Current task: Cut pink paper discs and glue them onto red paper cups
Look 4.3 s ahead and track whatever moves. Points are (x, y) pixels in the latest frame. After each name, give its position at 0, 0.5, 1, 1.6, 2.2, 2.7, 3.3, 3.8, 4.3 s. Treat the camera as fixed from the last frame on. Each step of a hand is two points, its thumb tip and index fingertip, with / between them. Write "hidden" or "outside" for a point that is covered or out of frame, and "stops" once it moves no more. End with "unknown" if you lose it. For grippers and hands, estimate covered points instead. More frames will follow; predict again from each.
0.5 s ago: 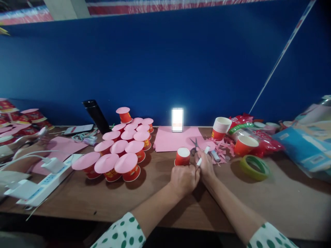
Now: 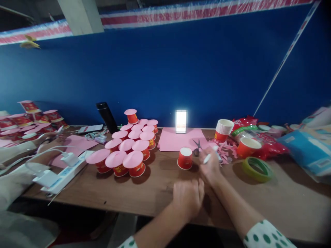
red paper cup: (185, 158) (185, 158) (185, 158) (186, 157) (181, 146) (180, 147) (181, 146) stops
white marker pen: (209, 156) (223, 159) (218, 188) (223, 155) (198, 154) (200, 153) (205, 154) (198, 156) (198, 157)
left hand: (202, 189)/(199, 195) (189, 173)/(189, 181) (203, 182)/(202, 200) (190, 161)/(184, 150) (180, 141)/(184, 143) (174, 140)/(181, 142) (176, 140)/(181, 143) (177, 141)/(183, 144) (177, 142)/(184, 145)
right hand: (208, 145)/(212, 155) (207, 153)/(204, 150) (207, 181)/(201, 181) (225, 149)/(220, 148) (194, 149)/(191, 141) (195, 149)/(193, 143) (198, 151)/(195, 150) (192, 154)/(190, 153) (191, 154)/(189, 153)

